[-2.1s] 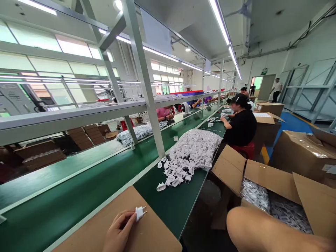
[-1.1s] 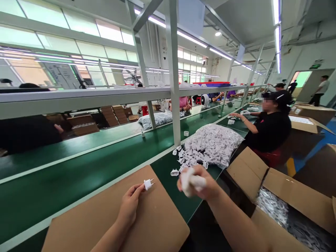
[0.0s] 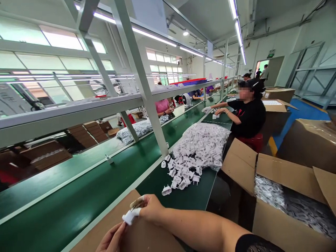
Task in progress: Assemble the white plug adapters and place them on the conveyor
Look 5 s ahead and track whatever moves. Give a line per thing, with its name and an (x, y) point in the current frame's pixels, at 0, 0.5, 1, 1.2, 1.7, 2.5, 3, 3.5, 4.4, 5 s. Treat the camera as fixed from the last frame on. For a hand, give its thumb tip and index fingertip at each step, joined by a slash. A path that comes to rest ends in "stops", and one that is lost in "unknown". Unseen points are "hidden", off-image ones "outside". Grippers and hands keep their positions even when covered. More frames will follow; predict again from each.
white two-pin plug cap: (128, 218) (123, 217) (97, 237) (93, 242) (129, 212) (136, 218) (136, 208) outside outside outside
white adapter body: (176, 140) (176, 140) (176, 140) (176, 140) (176, 140) (148, 178) (113, 223) outside outside outside
right hand: (125, 218)/(131, 208) (131, 208)/(134, 202) (130, 207)/(133, 200) (130, 206)/(133, 198) (136, 207)/(136, 206) (136, 227)/(135, 216) (139, 208)/(136, 205) (123, 218)/(126, 210) (119, 243)/(109, 251) (128, 233)/(117, 244)

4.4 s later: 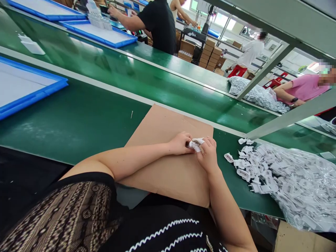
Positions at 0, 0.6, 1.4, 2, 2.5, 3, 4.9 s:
white two-pin plug cap: (193, 145) (195, 146) (191, 97) (191, 96) (191, 96) (191, 96) hidden
white adapter body: (190, 145) (191, 146) (189, 101) (188, 101) (188, 101) (188, 101) hidden
left hand: (195, 152)/(193, 149) (195, 152)/(193, 149) (189, 102)/(188, 99) (206, 167)/(215, 141) (207, 170)/(223, 159) (205, 166)/(219, 158) (199, 161)/(213, 156)
right hand: (197, 145)/(193, 142) (200, 147)/(194, 144) (201, 143)/(200, 139) (211, 145)/(206, 136) unknown

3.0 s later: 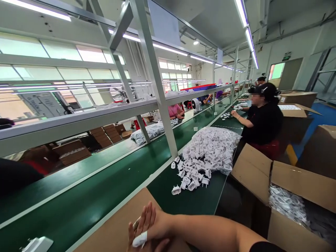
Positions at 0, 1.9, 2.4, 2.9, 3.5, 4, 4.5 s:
right hand: (133, 239)/(142, 205) (146, 244)/(130, 224) unknown

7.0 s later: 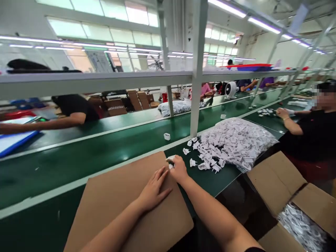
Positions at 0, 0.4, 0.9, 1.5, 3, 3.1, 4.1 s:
white two-pin plug cap: (171, 165) (165, 169) (156, 170) (154, 180) (130, 189) (129, 193) (138, 196)
white adapter body: (167, 137) (167, 137) (167, 137) (147, 143) (153, 188) (151, 189) (143, 195)
left hand: (168, 188)/(168, 171) (167, 182)/(164, 169) (157, 173)/(159, 170) (153, 143)/(144, 145) (158, 193)/(157, 185) (158, 193)/(157, 186) (157, 194)/(154, 193)
right hand: (171, 166)/(165, 161) (169, 163)/(171, 154) (159, 167)/(161, 161) (150, 184)/(154, 178) (148, 179)/(151, 169) (149, 182)/(150, 173) (159, 187)/(148, 185)

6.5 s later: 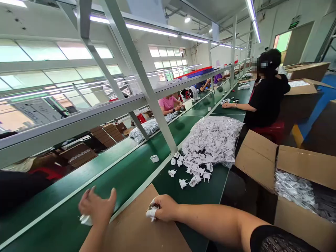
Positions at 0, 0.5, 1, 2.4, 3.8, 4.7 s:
white two-pin plug cap: (151, 214) (152, 216) (152, 206) outside outside (145, 244)
white adapter body: (154, 158) (150, 164) (130, 191) outside outside outside
left hand: (115, 188)/(101, 184) (152, 167)/(151, 160) (140, 185)/(138, 180) (155, 242)/(141, 226) (150, 244)/(148, 240) (155, 244)/(153, 230)
right hand: (145, 219)/(148, 213) (145, 224)/(149, 215) (148, 209)/(152, 198) (137, 240)/(144, 224) (152, 230)/(141, 235) (166, 182)/(166, 171)

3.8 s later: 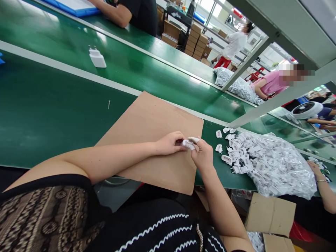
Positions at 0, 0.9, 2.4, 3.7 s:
white two-pin plug cap: (188, 144) (192, 148) (181, 96) (181, 96)
white adapter body: (185, 143) (192, 152) (180, 101) (180, 101)
white two-pin plug cap: hidden hidden (210, 134) (198, 136)
left hand: (187, 149)/(186, 145) (187, 152)/(187, 144) (184, 148)/(188, 134) (200, 138)/(198, 132)
right hand: (192, 146)/(187, 139) (211, 137)/(218, 132) (208, 141)/(209, 132) (196, 136)/(197, 134)

